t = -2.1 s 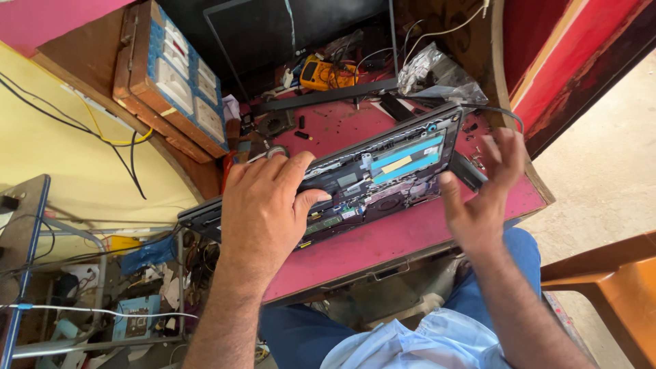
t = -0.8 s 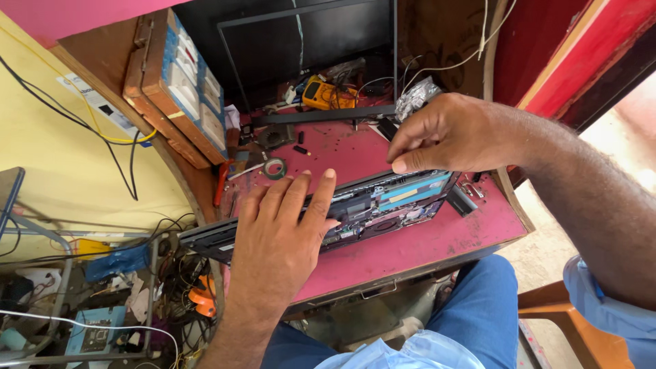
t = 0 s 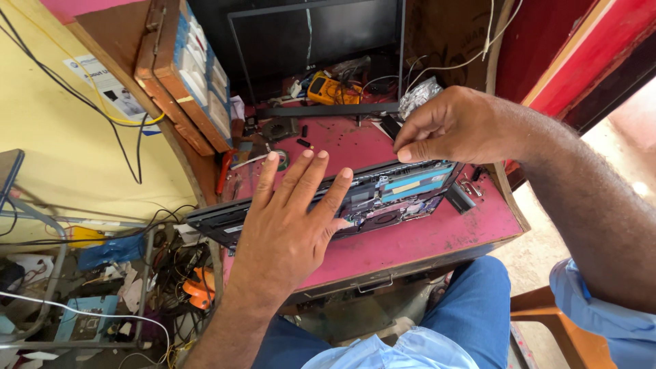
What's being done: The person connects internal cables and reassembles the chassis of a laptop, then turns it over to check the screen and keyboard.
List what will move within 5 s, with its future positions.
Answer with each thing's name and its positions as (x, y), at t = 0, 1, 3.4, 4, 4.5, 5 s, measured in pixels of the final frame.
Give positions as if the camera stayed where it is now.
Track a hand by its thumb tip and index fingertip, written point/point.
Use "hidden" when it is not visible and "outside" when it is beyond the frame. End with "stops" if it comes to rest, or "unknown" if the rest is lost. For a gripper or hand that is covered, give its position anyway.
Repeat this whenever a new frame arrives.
dark gray Dell laptop: (354, 205) (334, 206) (337, 219) (334, 215) (337, 223) (339, 221)
left hand: (347, 227)/(345, 171) (350, 257)/(358, 217) unknown
right hand: (397, 158)/(397, 153) (402, 158)/(397, 149) (360, 101)/(356, 96) (378, 106)/(370, 99) (449, 236)/(435, 203) (431, 231)/(427, 204)

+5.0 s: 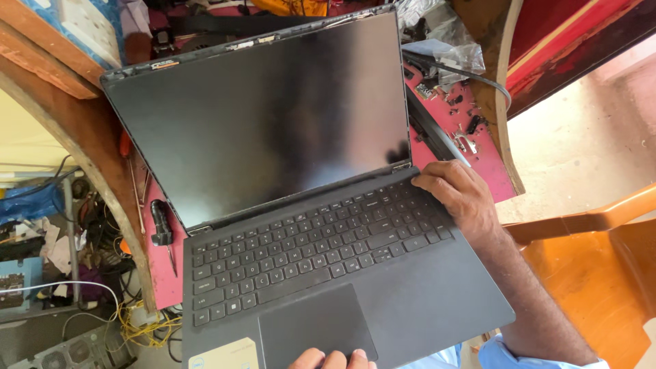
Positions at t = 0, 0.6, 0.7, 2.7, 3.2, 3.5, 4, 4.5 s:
dark gray Dell laptop: (302, 197) (304, 194) (304, 198) hidden (328, 192) (295, 185) (301, 196) (302, 199)
left hand: (361, 356)/(362, 352) (355, 355)/(341, 349) (348, 357)/(335, 353) (158, 294)/(172, 280) (114, 284)/(143, 190) (107, 284)/(144, 186) (112, 288)/(144, 194) (114, 276)/(156, 195)
right hand: (419, 212)/(416, 179) (428, 198)/(431, 170) (438, 195)/(434, 169) unknown

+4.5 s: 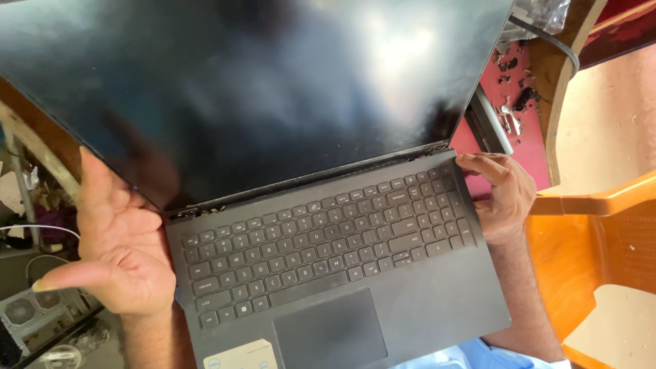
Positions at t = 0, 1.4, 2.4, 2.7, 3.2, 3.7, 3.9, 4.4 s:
dark gray Dell laptop: (313, 179) (315, 182) (317, 180) (310, 185) (316, 194) (318, 192) (325, 194) (326, 200)
left hand: (40, 286)/(101, 150) (67, 253)/(100, 134) (57, 268)/(73, 155) (48, 278)/(75, 155) (31, 288)/(94, 142) (41, 282)/(101, 143) (50, 276)/(96, 147) (50, 281)/(95, 143)
right hand: (441, 182)/(471, 158) (453, 183)/(459, 163) (449, 181)/(470, 150) (450, 177)/(472, 151) (447, 192)/(465, 165) (448, 191)/(466, 163) (454, 194)/(467, 159) (449, 204)/(467, 169)

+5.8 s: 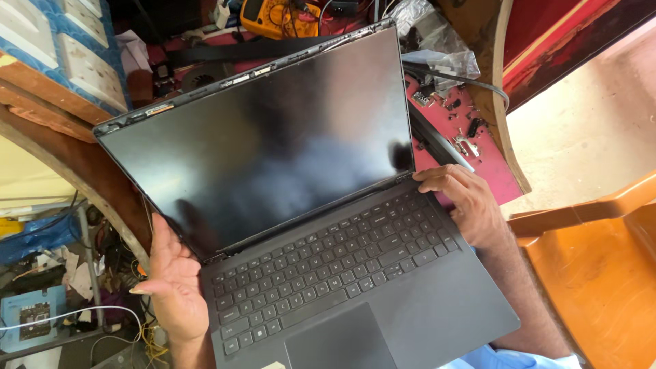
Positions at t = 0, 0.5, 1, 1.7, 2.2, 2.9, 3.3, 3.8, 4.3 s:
dark gray Dell laptop: (311, 215) (310, 216) (307, 215) (301, 216) (306, 199) (297, 216) (299, 213) (304, 212) (305, 209)
left hand: (135, 288)/(160, 211) (133, 291)/(161, 214) (131, 296)/(160, 217) (129, 296)/(161, 217) (151, 274)/(149, 217) (99, 310)/(133, 217) (105, 310)/(128, 225) (115, 307)/(128, 232) (110, 313)/(120, 236)
right hand: (421, 215)/(425, 186) (418, 216)/(423, 187) (419, 209)/(419, 185) (411, 208)/(426, 178) (408, 198)/(429, 171) (411, 195)/(428, 171) (420, 192)/(435, 168) (429, 186)/(442, 164) (435, 179)/(449, 157)

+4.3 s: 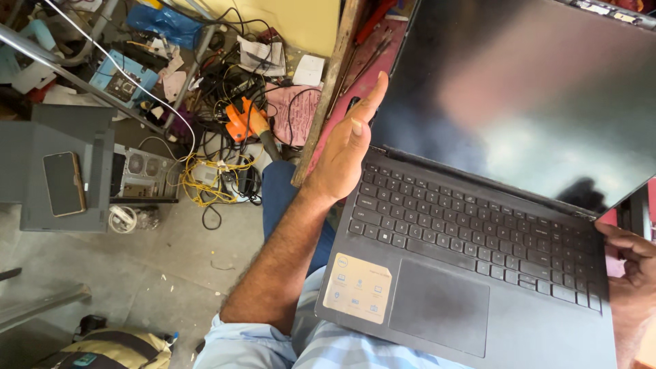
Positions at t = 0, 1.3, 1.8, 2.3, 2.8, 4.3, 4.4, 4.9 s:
dark gray Dell laptop: (484, 184) (505, 196) stops
left hand: (361, 125)/(381, 79) (379, 126)/(406, 81) (374, 124)/(402, 81) (374, 128)/(399, 84) (369, 123)/(393, 82) (371, 120)/(399, 89) (369, 120)/(398, 89) (367, 123)/(393, 91)

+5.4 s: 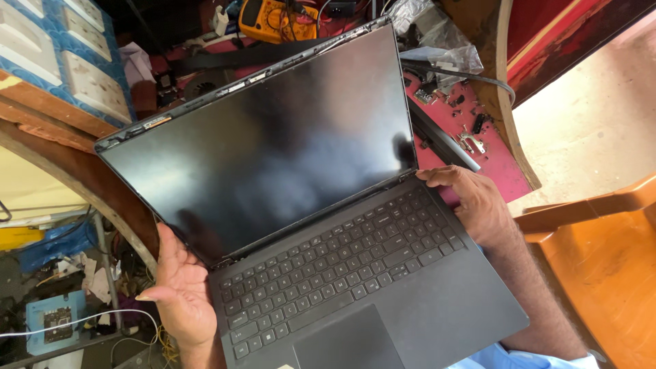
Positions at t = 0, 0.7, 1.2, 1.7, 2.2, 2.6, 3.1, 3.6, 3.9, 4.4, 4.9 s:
dark gray Dell laptop: (315, 217) (305, 217) (305, 216) (305, 214) (302, 223) (310, 219) (314, 223) (323, 215) (346, 196) (345, 190) (343, 180)
left hand: (144, 296)/(170, 221) (132, 301)/(152, 224) (137, 292)/(156, 221) (142, 288)/(157, 219) (134, 296)/(145, 226) (156, 286)/(154, 229) (132, 190)/(116, 169) (89, 168)/(123, 172) (96, 266)/(122, 248) (189, 359)/(207, 346) outside/(198, 353)
right hand: (424, 207)/(433, 180) (416, 201)/(432, 176) (416, 203)/(432, 176) (418, 201)/(434, 173) (424, 200)/(433, 174) (433, 198)/(438, 172) (431, 200)/(436, 171) (440, 185)/(444, 164) (445, 191)/(443, 162) (442, 189)/(458, 172) (442, 182)/(456, 155)

